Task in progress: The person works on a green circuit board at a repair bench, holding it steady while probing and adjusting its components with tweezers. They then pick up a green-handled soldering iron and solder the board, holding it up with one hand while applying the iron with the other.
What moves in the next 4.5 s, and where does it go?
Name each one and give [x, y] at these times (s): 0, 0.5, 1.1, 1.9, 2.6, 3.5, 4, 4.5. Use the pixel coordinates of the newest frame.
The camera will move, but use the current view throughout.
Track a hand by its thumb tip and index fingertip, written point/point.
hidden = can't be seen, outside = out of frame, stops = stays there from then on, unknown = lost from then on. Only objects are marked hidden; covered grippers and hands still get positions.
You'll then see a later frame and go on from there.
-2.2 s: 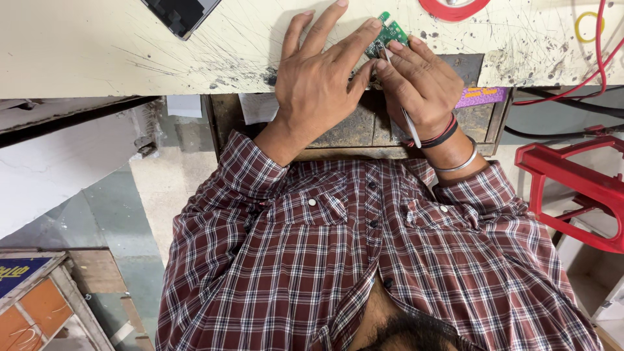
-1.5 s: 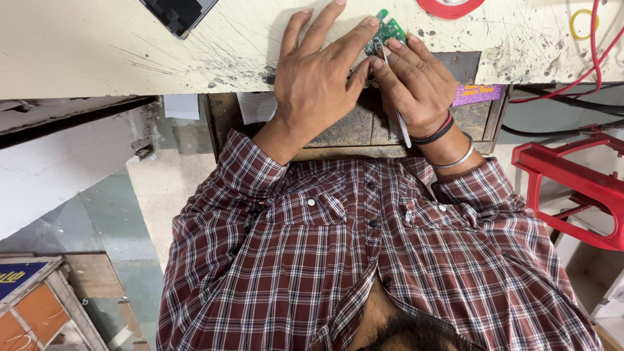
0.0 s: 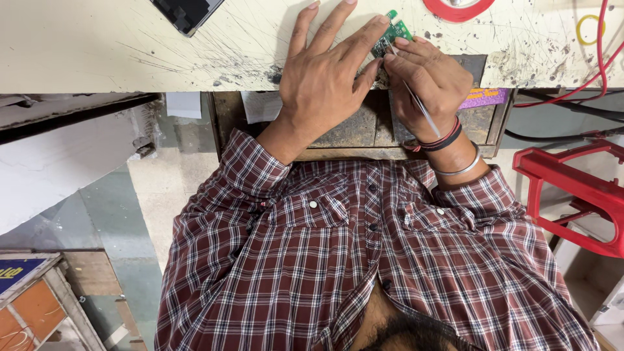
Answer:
green circuit board: [389, 37] [389, 38] [389, 40] [388, 39] [388, 40] [388, 54] [387, 57] [388, 61]
metal tweezers: [413, 91] [404, 97] [413, 96] [406, 96] [402, 97] [442, 84] [443, 83] [448, 75]
left hand: [372, 61]/[379, 19] [370, 62]/[378, 22] [375, 61]/[378, 22] [372, 63]/[377, 24] [369, 60]/[377, 25] [383, 75]/[382, 18] [384, 79]/[383, 22] [380, 88]/[381, 20]
right hand: [385, 61]/[390, 58] [387, 59]/[387, 60] [386, 64]/[391, 66] [391, 63]/[389, 62] [390, 57]/[391, 52] [405, 67]/[409, 58] [399, 69]/[410, 61] [407, 56]/[418, 48]

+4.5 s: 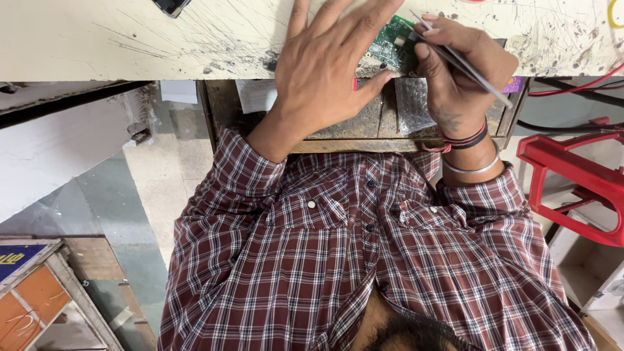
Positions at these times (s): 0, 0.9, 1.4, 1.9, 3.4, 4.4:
metal tweezers: [461, 60] [437, 91] [432, 93] [429, 95] stops
left hand: [385, 74]/outside [378, 65]/[387, 16] [378, 68]/[386, 26] [381, 67]/[385, 31] [377, 66]/[385, 27] [380, 62]/[381, 26]
right hand: [416, 39]/[429, 31] [401, 67]/[408, 68] [398, 67]/[408, 68] [396, 64]/[408, 68] [394, 64]/[405, 68] [392, 60]/[404, 65]

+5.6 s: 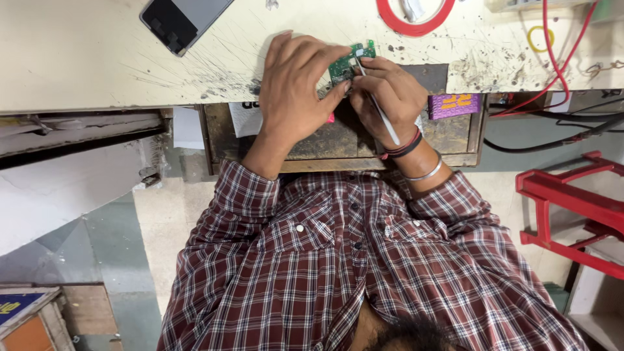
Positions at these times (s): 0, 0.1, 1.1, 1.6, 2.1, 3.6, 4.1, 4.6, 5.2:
green circuit board: [351, 63] [350, 62] [348, 58] [341, 71] [353, 73] [370, 64] [363, 65] [358, 65] [362, 68]
metal tweezers: [377, 101] [379, 97] [371, 100] [365, 129] [388, 123] [401, 109] [404, 112] [423, 77] [421, 82]
left hand: [346, 84]/[344, 48] [344, 81]/[341, 48] [339, 79]/[334, 40] [335, 91]/[330, 50] [350, 92]/[345, 56] [361, 83]/[360, 42] [358, 84]/[349, 43] [338, 94]/[354, 42] [346, 100]/[380, 44]
right hand: [352, 82]/[361, 81] [354, 76]/[362, 79] [352, 80]/[356, 77] [348, 113]/[347, 109] [374, 100]/[374, 97] [391, 78]/[392, 76] [386, 86]/[391, 85] [377, 75]/[382, 69] [377, 79]/[385, 76]

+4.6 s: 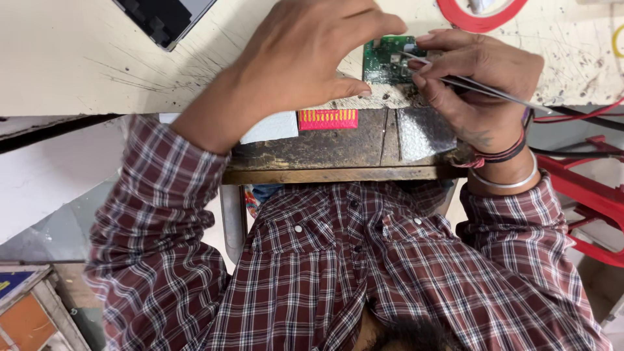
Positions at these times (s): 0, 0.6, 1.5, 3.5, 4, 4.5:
green circuit board: [392, 60] [395, 60] [395, 60] [398, 53] stops
metal tweezers: [476, 84] [470, 88] [472, 79] outside outside hidden
left hand: [362, 91]/[390, 30] [369, 96]/[416, 30] [368, 92]/[411, 28] [369, 76]/[410, 20] [371, 64]/[409, 2] [376, 58]/outside

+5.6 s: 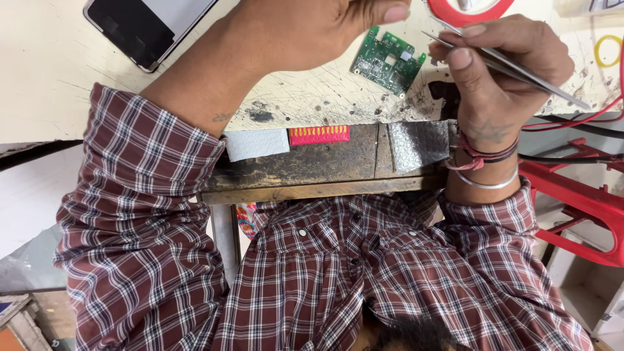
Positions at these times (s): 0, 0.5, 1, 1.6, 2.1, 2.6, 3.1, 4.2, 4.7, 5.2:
metal tweezers: [507, 65] [482, 69] [477, 73] [463, 69] [450, 79] [434, 83] [488, 70] [481, 68] [480, 74] [479, 87]
right hand: [452, 49]/[463, 42] [427, 57]/[444, 47] [425, 59]/[440, 51] [423, 61]/[437, 48] [406, 63]/[421, 52] [395, 68]/[413, 50] [446, 53]/[453, 40] [430, 56]/[438, 55] [432, 56]/[438, 57] [431, 70]/[439, 64]

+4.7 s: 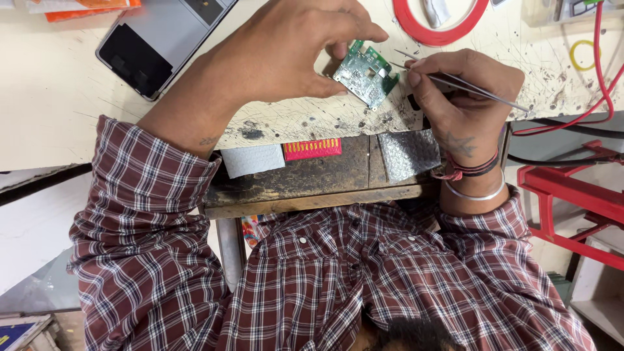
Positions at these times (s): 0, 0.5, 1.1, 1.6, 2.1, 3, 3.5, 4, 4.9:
metal tweezers: [461, 84] [459, 96] [457, 94] [455, 93] [442, 87] [430, 75] [430, 72] [428, 80] [439, 90]
left hand: [339, 93]/[374, 38] [345, 105]/[378, 48] [349, 98]/[377, 50] [349, 101]/[377, 53] [345, 99]/[376, 52] [336, 94]/[372, 46] [342, 92]/[375, 45] [339, 97]/[374, 44] [338, 102]/[370, 48]
right hand: [413, 70]/[419, 70] [412, 83]/[418, 78] [410, 82]/[413, 77] [411, 83]/[415, 79] [408, 81]/[408, 76] [398, 76]/[395, 68] [401, 72]/[402, 62] [401, 80]/[402, 68] [401, 84]/[403, 75]

